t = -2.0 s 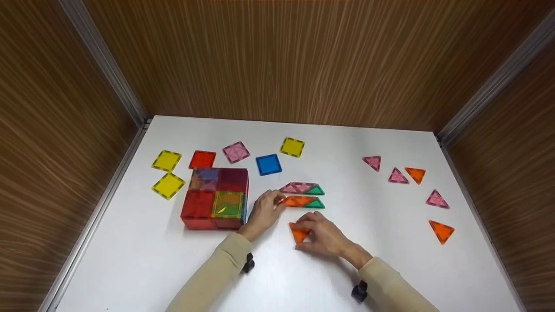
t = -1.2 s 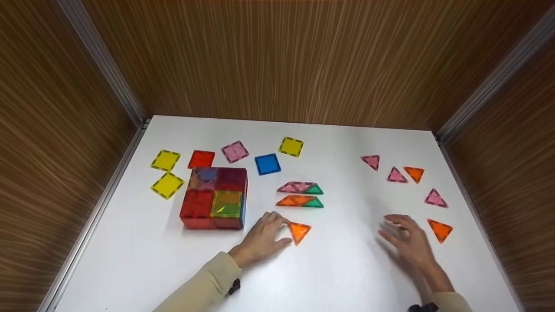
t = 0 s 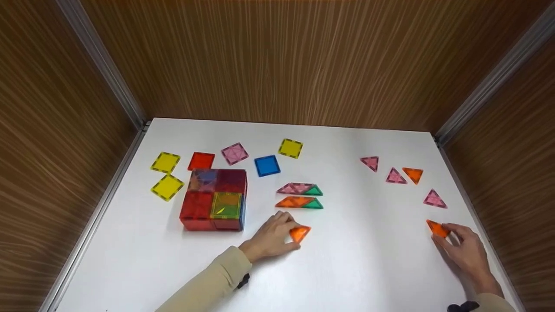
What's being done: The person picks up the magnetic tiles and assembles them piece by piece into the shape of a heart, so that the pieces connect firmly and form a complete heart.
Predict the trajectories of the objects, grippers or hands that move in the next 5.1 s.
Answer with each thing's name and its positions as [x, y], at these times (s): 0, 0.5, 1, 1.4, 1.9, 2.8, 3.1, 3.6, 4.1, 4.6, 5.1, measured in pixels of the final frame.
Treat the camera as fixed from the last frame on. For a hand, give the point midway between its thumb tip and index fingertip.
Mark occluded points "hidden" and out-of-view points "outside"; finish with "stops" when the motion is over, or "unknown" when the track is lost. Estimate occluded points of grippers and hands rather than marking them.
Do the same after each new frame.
orange triangle tile: [437, 229] [435, 231] [400, 224] [365, 225] [330, 232] [309, 236] stops
right hand: [441, 228] [438, 234] [405, 227] [372, 228] [335, 235] [317, 235] [316, 237] [341, 221] [402, 199] [427, 195] [431, 196]

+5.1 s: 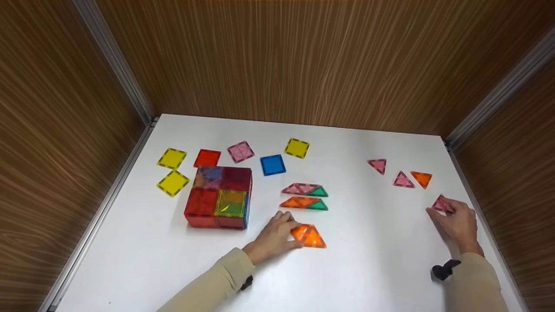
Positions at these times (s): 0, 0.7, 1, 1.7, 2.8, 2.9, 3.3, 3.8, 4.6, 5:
orange triangle tile: [299, 232] [299, 233] [299, 232] [300, 232] [299, 233] [299, 233] [298, 230] [297, 227] [294, 217] [294, 218]
orange triangle tile: [314, 238] [313, 239] [314, 239] [313, 239] [312, 239] [313, 239] [312, 233] [308, 228] [305, 217] [306, 218]
pink triangle tile: [442, 205] [423, 208] [402, 214] [349, 225] [326, 235] [326, 234] [328, 231] [322, 228] [318, 220] [321, 221]
left hand: [309, 233] [308, 233] [308, 234] [308, 233] [308, 236] [308, 235] [306, 231] [301, 227] [296, 215] [295, 216]
right hand: [439, 202] [421, 206] [401, 214] [349, 228] [324, 238] [325, 237] [330, 234] [329, 226] [325, 219] [345, 210]

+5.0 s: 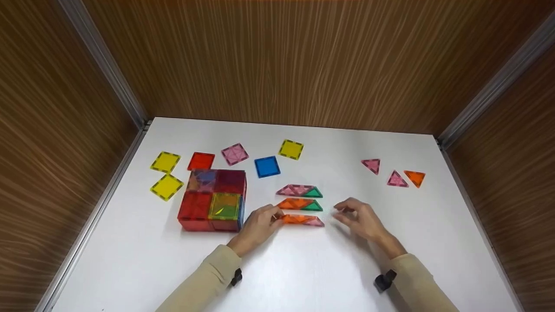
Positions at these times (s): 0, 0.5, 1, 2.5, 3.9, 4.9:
pink triangle tile: [372, 165] [372, 165] [371, 164] [363, 188] [300, 251] [297, 250]
left hand: [290, 218] [289, 219] [288, 219] [287, 219] [287, 219] [289, 242]
right hand: [339, 211] [373, 182] [375, 173] [368, 186] [306, 250] [364, 217]

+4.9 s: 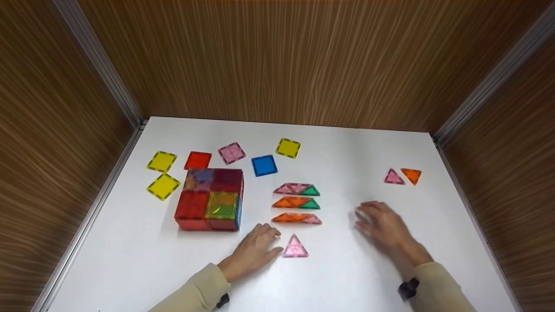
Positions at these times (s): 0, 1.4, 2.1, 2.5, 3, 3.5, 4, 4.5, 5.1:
pink triangle tile: [393, 178] [388, 178] [361, 215] [338, 241] [315, 246] [307, 246] stops
left hand: [287, 240] [302, 246] stops
right hand: [361, 215] [389, 180] [365, 218] [342, 244] [319, 248] [310, 247] [311, 247] [369, 208] [404, 184]

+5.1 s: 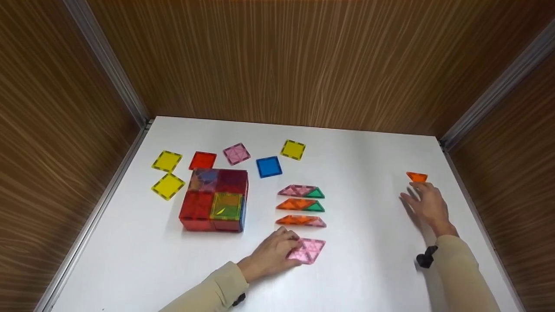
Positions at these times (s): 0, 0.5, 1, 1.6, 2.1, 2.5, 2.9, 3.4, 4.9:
orange triangle tile: [417, 178] [416, 182] [412, 188] [408, 194] [386, 216] [356, 238] [342, 251] [335, 253] [324, 253]
right hand: [410, 188] [414, 189] [415, 191] [411, 196] [390, 219] [360, 240] [346, 253] [336, 254] [325, 247]

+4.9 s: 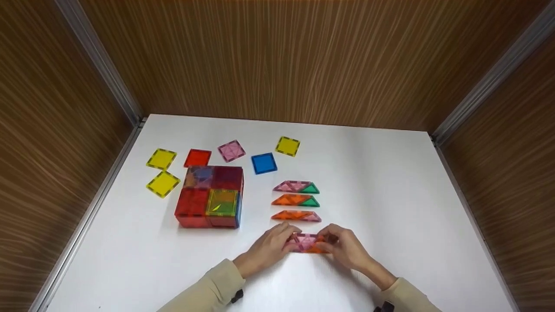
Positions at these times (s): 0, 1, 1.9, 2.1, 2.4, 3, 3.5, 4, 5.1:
yellow square tile: [163, 183] [163, 183] [163, 183] [165, 182] [165, 182] [160, 190] [148, 179] [182, 164] [267, 225]
left hand: [304, 237] [288, 225] [170, 184] [171, 183] [173, 181] [166, 189] [155, 176] [191, 162] [275, 223]

